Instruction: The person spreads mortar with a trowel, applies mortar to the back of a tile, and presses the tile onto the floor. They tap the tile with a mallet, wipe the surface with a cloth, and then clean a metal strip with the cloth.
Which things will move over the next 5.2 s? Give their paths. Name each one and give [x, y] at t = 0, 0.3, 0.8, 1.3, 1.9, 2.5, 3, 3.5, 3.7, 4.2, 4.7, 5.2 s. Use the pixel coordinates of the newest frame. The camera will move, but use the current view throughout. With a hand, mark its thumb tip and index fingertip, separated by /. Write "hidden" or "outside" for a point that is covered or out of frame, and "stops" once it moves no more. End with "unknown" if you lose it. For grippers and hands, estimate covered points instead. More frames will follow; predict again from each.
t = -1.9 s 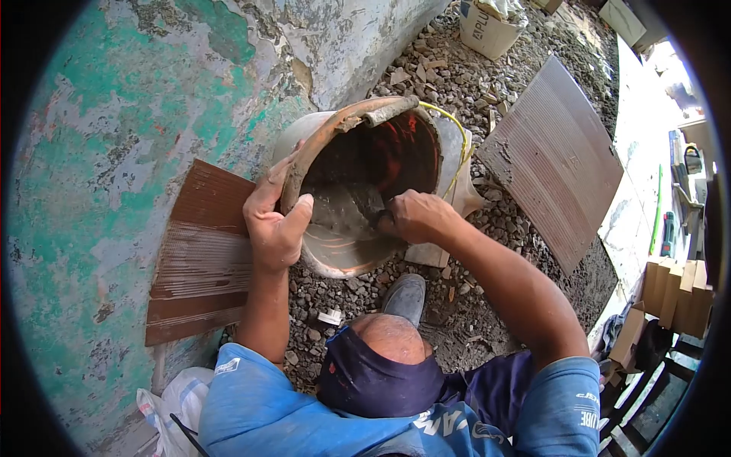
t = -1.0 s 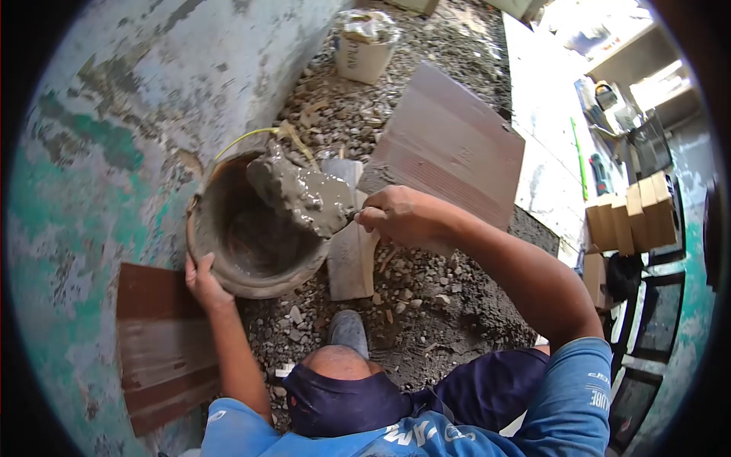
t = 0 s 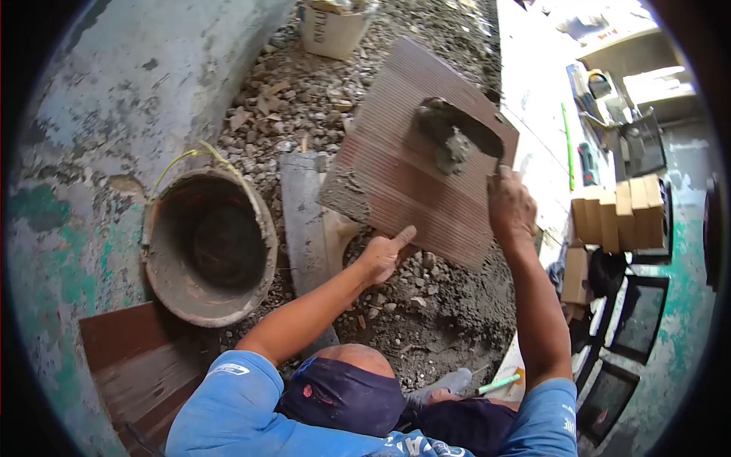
trowel with wooden handle: [477, 139] [496, 145] [482, 162] [470, 163] [459, 185] [471, 171] [456, 189] [460, 199] [441, 206] [501, 190] [466, 279] [506, 216]
large white marble-pattern tile with brown back: [420, 157] [423, 161] [423, 177] [427, 174] [421, 173] [426, 174] [425, 176] [424, 176] [430, 176] [433, 173] [441, 182] [429, 182]
left hand: [407, 226]/[413, 225] [402, 231]/[406, 227] [396, 237]/[400, 227] [404, 231]/[409, 222] [404, 235]/[409, 225] [402, 234]/[405, 218] [402, 233]/[407, 217] [406, 237]/[410, 217] [409, 240]/[415, 222] [400, 240]/[406, 217] [406, 230]/[417, 214] [371, 224]/[379, 211]
right hand: [493, 177]/[504, 177] [508, 187]/[518, 182] [501, 181]/[506, 193] [489, 173]/[494, 193] [489, 199]/[497, 211] [495, 179]/[502, 200] [482, 198]/[488, 219] [479, 218]/[483, 232] [462, 233]/[471, 241] [511, 212]/[510, 230] [490, 299]/[489, 310] [525, 232]/[526, 239]

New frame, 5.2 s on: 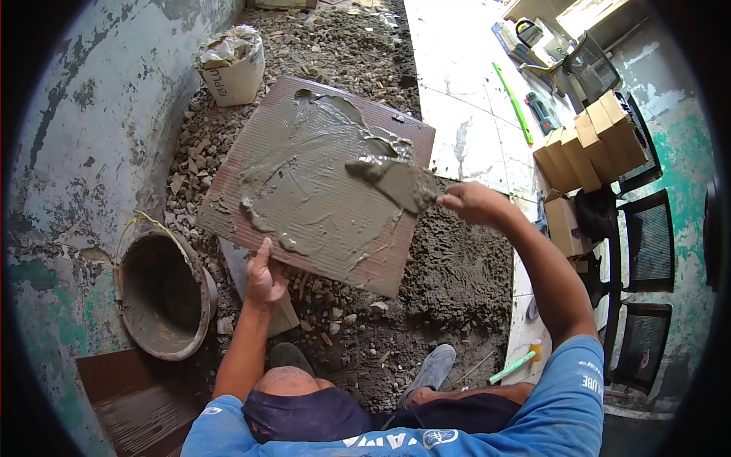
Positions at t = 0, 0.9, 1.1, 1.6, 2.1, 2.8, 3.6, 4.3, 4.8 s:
trowel with wooden handle: [413, 189] [409, 140] [395, 129] [295, 135] [286, 224] [267, 222] [318, 107] [374, 233] [413, 205]
large white marble-pattern tile with brown back: [322, 185] [311, 177] [308, 178] [299, 184] [292, 187] [292, 186] [292, 184] [308, 184] [321, 184]
left hand: [266, 240]/[276, 226] [278, 247]/[283, 230] [277, 252]/[282, 235] [270, 249]/[283, 233] [234, 249]/[278, 226] [237, 247]/[282, 224] [237, 247]/[284, 226] [238, 248]/[280, 229] [244, 253]/[285, 234]
right hand: [440, 197]/[452, 205] [426, 149]/[431, 169] [411, 135]/[417, 155] [321, 138]/[340, 152] [315, 227]/[334, 225] [298, 230]/[319, 227] [333, 113]/[351, 127] [402, 252]/[413, 253] [440, 246]/[447, 244]

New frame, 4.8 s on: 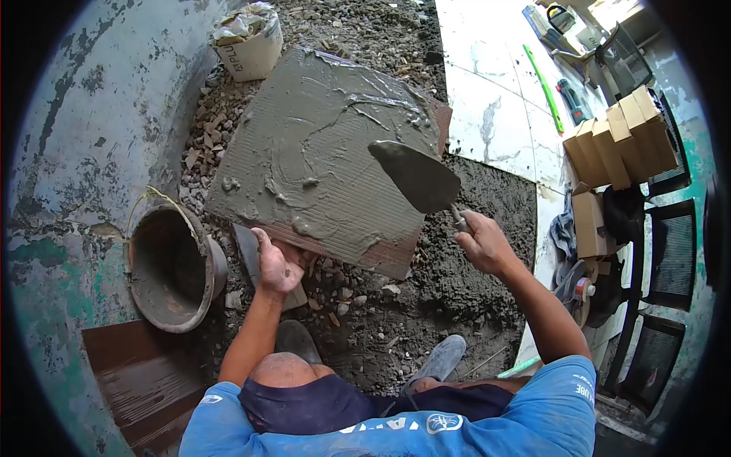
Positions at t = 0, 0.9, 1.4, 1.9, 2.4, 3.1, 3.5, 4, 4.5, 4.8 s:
trowel with wooden handle: [429, 185] [492, 222] [455, 167] [492, 174] [451, 136] [405, 259] [394, 199] [338, 121] [342, 86] [303, 77]
large white marble-pattern tile with brown back: [331, 159] [347, 160] [342, 158] [342, 157] [336, 155] [330, 157] [318, 163] [309, 164] stops
left hand: [248, 228]/[292, 209] [270, 220]/[317, 203] [264, 217]/[305, 196] [264, 219]/[307, 201] [264, 220]/[308, 200] [262, 224]/[310, 203] [252, 231]/[309, 206] stops
right hand: [456, 232]/[464, 230] [492, 252]/[495, 257] [474, 178]/[486, 204] [506, 200]/[519, 220] [478, 151]/[479, 165] [432, 276]/[442, 291] [421, 220]/[436, 228] [359, 131]/[379, 146] [355, 96]/[361, 108] [318, 89]/[326, 100]

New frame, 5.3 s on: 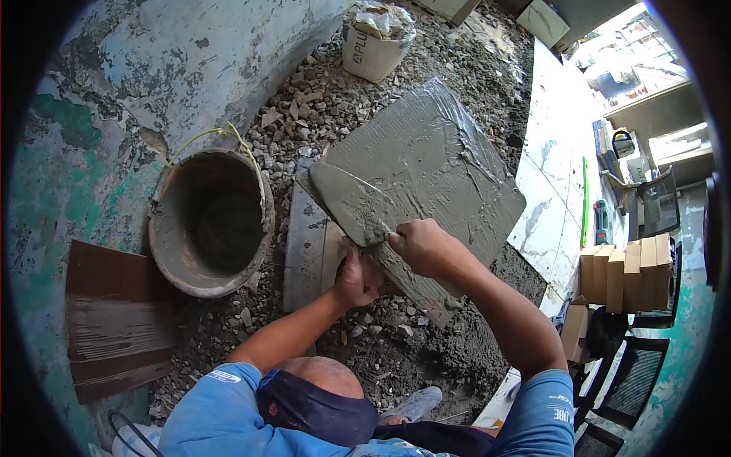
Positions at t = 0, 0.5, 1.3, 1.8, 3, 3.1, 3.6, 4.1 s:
trowel with wooden handle: [361, 214] [403, 216] [476, 231] [460, 305] [449, 134] [430, 124] [346, 234] hidden
large white marble-pattern tile with brown back: [416, 197] [416, 199] [430, 197] [432, 203] [427, 203] [422, 203] [417, 197] [412, 197]
left hand: [343, 237]/[396, 235] [341, 235]/[399, 237] [342, 236]/[391, 237] [343, 235]/[394, 239] [340, 237]/[392, 236] [341, 238]/[393, 237] [357, 244]/[394, 250] [362, 256]/[394, 256]
right hand: [393, 231]/[407, 241] [429, 241]/[437, 257] [487, 256]/[486, 276] [477, 334]/[479, 341] [457, 158]/[461, 175] [444, 145]/[446, 162] [375, 255]/[388, 262] [260, 258]/[264, 251]

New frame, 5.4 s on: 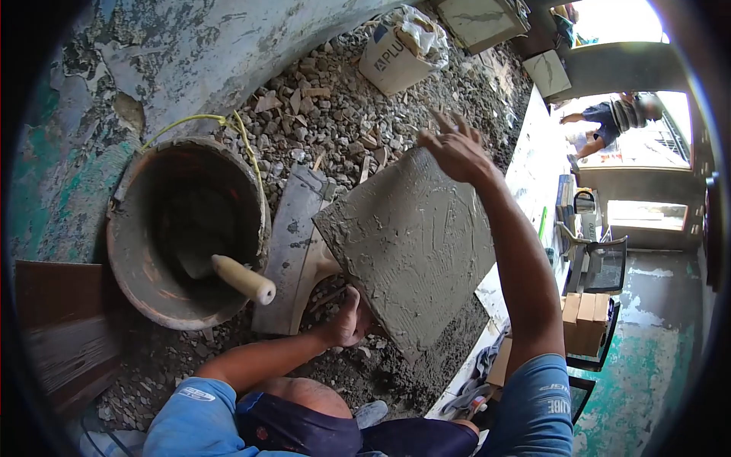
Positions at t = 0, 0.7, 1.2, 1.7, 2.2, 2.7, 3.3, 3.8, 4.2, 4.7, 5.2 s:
large white marble-pattern tile with brown back: [411, 242] [434, 237] [432, 256] [432, 255] [431, 257] [429, 259] [425, 254] [417, 242] [419, 241] [443, 251] [493, 253]
left hand: [347, 284]/[394, 288] [346, 281]/[382, 283] [348, 281]/[383, 282] [353, 284]/[385, 283] [348, 281]/[384, 283] [347, 283]/[385, 285] [344, 282]/[377, 280] [343, 298]/[359, 298] [408, 139]/[395, 147] [426, 161]/[424, 164] [594, 146]/[565, 133]
right hand: [420, 134]/[422, 142] [463, 365]/[441, 302] [437, 326]/[446, 317] [479, 269]/[478, 262] [414, 381]/[413, 370] [437, 370]/[442, 361] [357, 376]/[393, 367] [428, 351]/[422, 342] [437, 349]/[432, 339] [465, 338]/[449, 331] [464, 320]/[439, 301]

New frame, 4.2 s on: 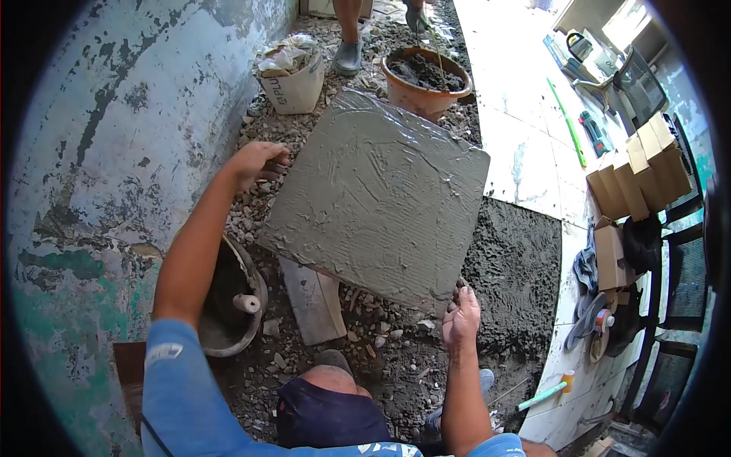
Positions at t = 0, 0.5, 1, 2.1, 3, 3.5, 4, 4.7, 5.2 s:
large white marble-pattern tile with brown back: [377, 200] [380, 195] [325, 175] [466, 144] [468, 133] [486, 133] [546, 216] [533, 285] [530, 270]
left hand: [281, 146]/[283, 156] [299, 148]/[311, 148] [208, 79]/[224, 81] outside/[491, 9] [382, 128]/[379, 146] [400, 163]/[403, 167] [426, 189]/[421, 195] [483, 283]/[478, 284] [486, 260]/[480, 261]
right hand: [466, 288]/[459, 280] [483, 262]/[479, 263] [445, 245]/[430, 240] outside/[583, 9] [536, 34]/[556, 3] [566, 55]/[568, 23] [621, 251]/[630, 234] [563, 304]/[568, 297] [564, 284]/[568, 278]

